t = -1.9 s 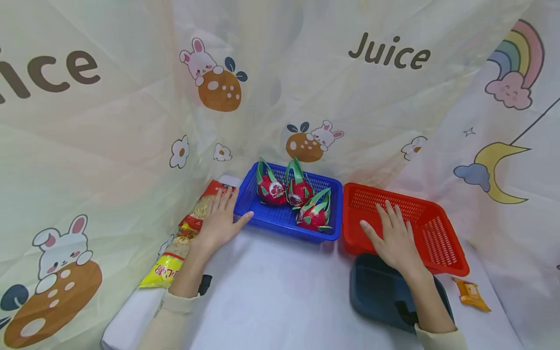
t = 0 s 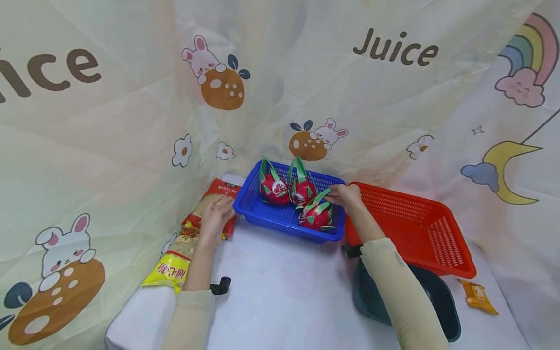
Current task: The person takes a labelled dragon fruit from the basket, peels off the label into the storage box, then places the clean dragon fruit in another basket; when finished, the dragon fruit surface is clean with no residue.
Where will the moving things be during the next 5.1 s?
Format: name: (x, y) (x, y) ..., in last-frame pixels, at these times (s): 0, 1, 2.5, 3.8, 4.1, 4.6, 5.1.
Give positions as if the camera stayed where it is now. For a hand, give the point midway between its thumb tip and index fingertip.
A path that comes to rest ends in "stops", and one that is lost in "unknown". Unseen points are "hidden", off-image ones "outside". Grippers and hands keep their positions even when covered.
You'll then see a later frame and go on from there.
red dragon fruit with green leaves: (317, 214) (310, 210) (312, 229) (311, 276) (310, 273) (307, 271) (305, 273)
round red and white sticker label: (309, 220) (300, 217) (305, 242) (305, 290) (301, 285) (296, 281) (294, 282)
left hand: (227, 199) (231, 202) (231, 200) (232, 199) (231, 201) (249, 219) (298, 244)
right hand: (336, 187) (324, 188) (330, 196) (325, 245) (328, 241) stops

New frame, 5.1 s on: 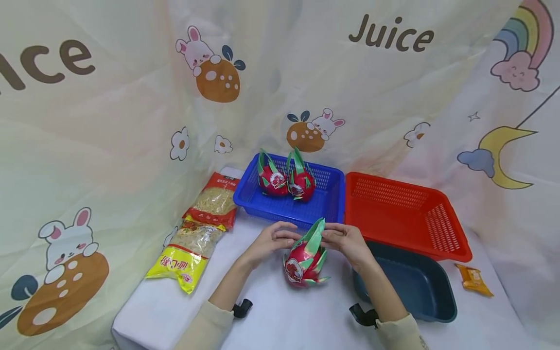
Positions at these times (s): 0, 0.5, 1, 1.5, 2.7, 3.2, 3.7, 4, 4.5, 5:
round red and white sticker label: (294, 271) (302, 277) (313, 270) (310, 269) (308, 269) (307, 269) (310, 260) (324, 256) (362, 255) (373, 264)
right hand: (327, 230) (338, 241) (330, 262) (328, 261) (317, 258) (314, 259) (321, 251) (338, 246) (375, 246) (385, 256)

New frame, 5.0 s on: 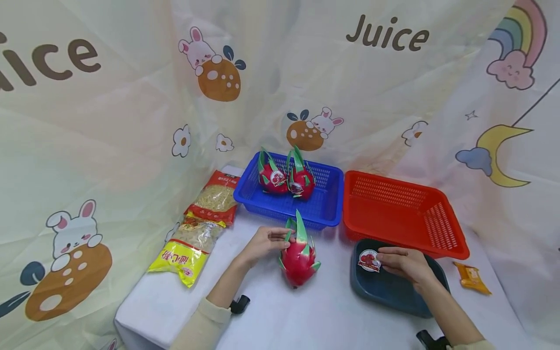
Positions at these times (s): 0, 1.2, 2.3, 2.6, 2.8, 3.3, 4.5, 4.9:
red dragon fruit with green leaves: (298, 260) (297, 260) (296, 259) (296, 259) (297, 260) (296, 261) (323, 267) (347, 238)
left hand: (292, 239) (293, 240) (291, 240) (291, 240) (292, 240) (292, 241) (302, 227) (312, 225)
right hand: (382, 253) (381, 259) (342, 232) (322, 226) (313, 225) (305, 229) (334, 236) (364, 209)

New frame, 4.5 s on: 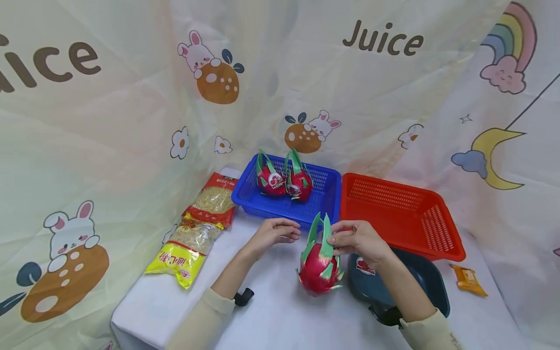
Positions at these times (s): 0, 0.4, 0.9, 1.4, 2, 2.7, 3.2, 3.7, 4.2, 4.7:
red dragon fruit with green leaves: (319, 267) (341, 238) (358, 208) (361, 193) (357, 193) (353, 195) (345, 191) stops
left hand: (299, 229) (309, 227) (323, 234) (338, 232) (341, 231) (339, 231) (321, 233) (292, 224) (281, 221) (280, 220)
right hand: (331, 237) (360, 211) (385, 184) (385, 172) (372, 178) (369, 173) (348, 161) (315, 160) (302, 162) (300, 166)

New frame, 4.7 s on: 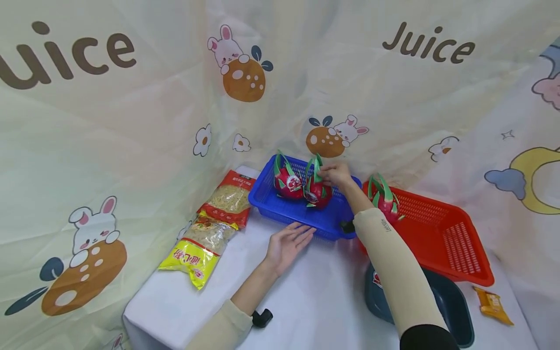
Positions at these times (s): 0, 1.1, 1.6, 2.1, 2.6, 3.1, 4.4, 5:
red dragon fruit with green leaves: (318, 190) (337, 200) (337, 235) (329, 266) (322, 279) stops
round red and white sticker label: (312, 198) (331, 209) (333, 245) (328, 275) (321, 288) stops
left hand: (299, 226) (296, 223) (297, 224) (296, 224) (297, 224) (310, 233) (320, 246) (319, 246)
right hand: (321, 171) (353, 171) (358, 207) (349, 237) (340, 252) (336, 249) (335, 276) (333, 279)

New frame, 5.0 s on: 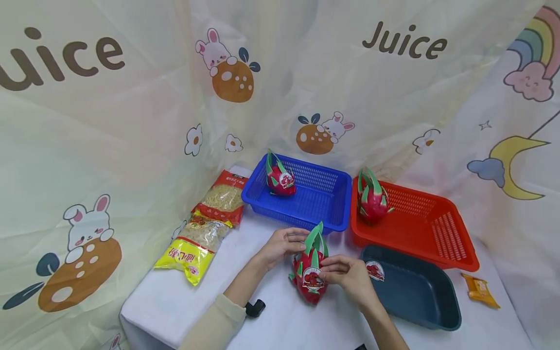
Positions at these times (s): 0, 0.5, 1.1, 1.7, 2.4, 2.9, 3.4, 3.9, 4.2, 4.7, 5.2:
round red and white sticker label: (314, 280) (314, 280) (314, 279) (322, 267) (367, 262) (396, 266) (399, 273) stops
right hand: (323, 270) (324, 273) (325, 271) (332, 262) (379, 252) (407, 259) (411, 268) (413, 267) (413, 267) (412, 268) (410, 270)

